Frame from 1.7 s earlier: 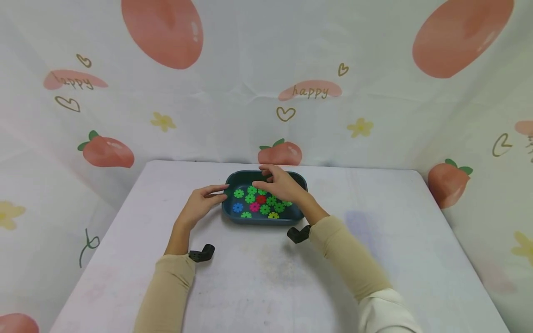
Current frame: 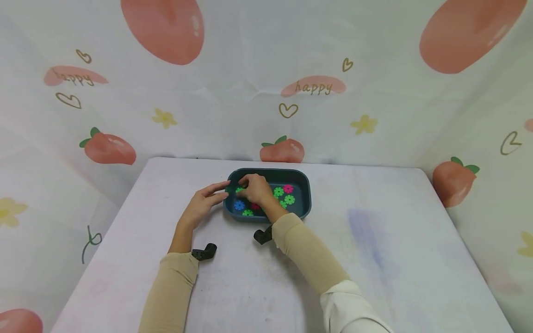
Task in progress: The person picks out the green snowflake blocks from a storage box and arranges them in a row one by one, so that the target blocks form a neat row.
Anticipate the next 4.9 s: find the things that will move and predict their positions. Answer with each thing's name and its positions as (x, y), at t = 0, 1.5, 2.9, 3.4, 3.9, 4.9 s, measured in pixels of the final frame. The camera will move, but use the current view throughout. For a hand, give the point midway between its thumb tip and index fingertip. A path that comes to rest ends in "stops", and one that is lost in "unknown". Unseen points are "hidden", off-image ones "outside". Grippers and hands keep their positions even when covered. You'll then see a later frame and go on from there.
green snowflake block: (240, 191) (249, 181) (290, 169) (309, 172) (318, 183) (319, 194)
right hand: (235, 189) (246, 180) (290, 166) (308, 169) (318, 181) (322, 188)

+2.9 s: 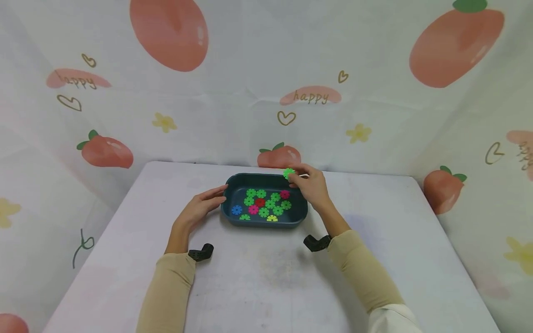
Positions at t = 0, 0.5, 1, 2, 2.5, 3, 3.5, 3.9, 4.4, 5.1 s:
green snowflake block: (288, 174) (306, 177) (315, 188) (315, 199) stops
right hand: (287, 171) (305, 174) (315, 186) (318, 193) (319, 180) (311, 173) unknown

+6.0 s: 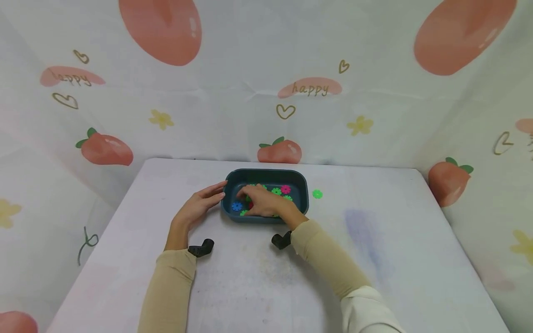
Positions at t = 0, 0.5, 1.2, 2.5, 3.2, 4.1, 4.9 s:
green snowflake block: (244, 213) (244, 212) (244, 209) (273, 181) (295, 177) (326, 182) (330, 194)
right hand: (237, 208) (239, 212) (241, 212) (271, 180) (294, 176) (328, 180) (331, 192)

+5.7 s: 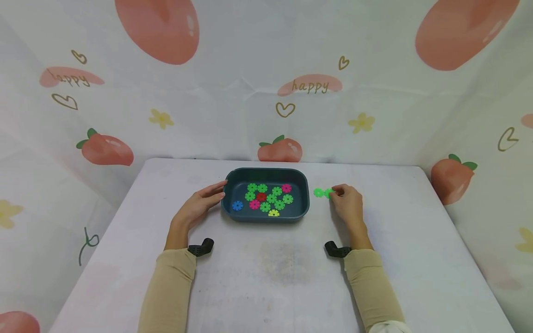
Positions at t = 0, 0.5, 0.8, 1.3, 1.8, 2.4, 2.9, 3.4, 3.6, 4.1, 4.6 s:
right hand: (331, 192) (328, 183) (323, 174) (301, 169) (277, 175) (260, 184) (249, 186) (239, 187) (236, 190) (239, 193) (241, 193)

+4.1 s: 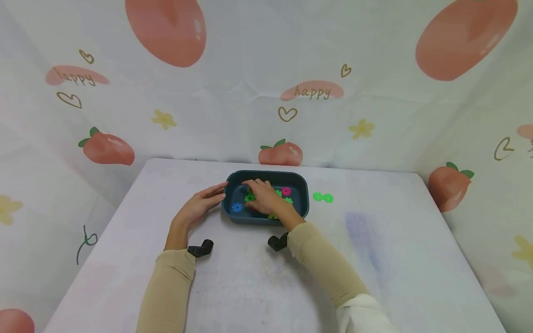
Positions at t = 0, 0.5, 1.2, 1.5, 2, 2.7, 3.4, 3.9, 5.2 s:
green snowflake block: (249, 198) (249, 198) (248, 199) (248, 197) (248, 190) (261, 182) (281, 180) (298, 181) (335, 195)
right hand: (240, 194) (242, 194) (242, 200) (242, 199) (243, 190) (258, 181) (279, 178) (297, 178) (338, 193)

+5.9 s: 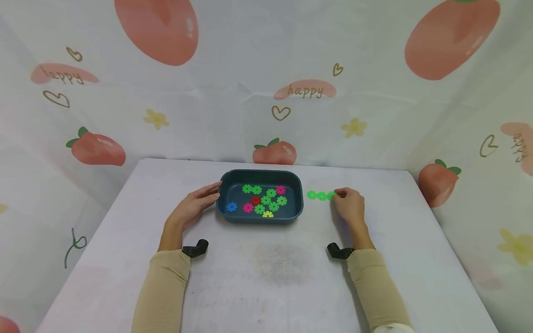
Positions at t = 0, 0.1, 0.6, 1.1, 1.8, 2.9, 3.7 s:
right hand: (334, 194) (333, 194) (333, 188) (321, 178) (301, 174) (261, 182) (242, 184)

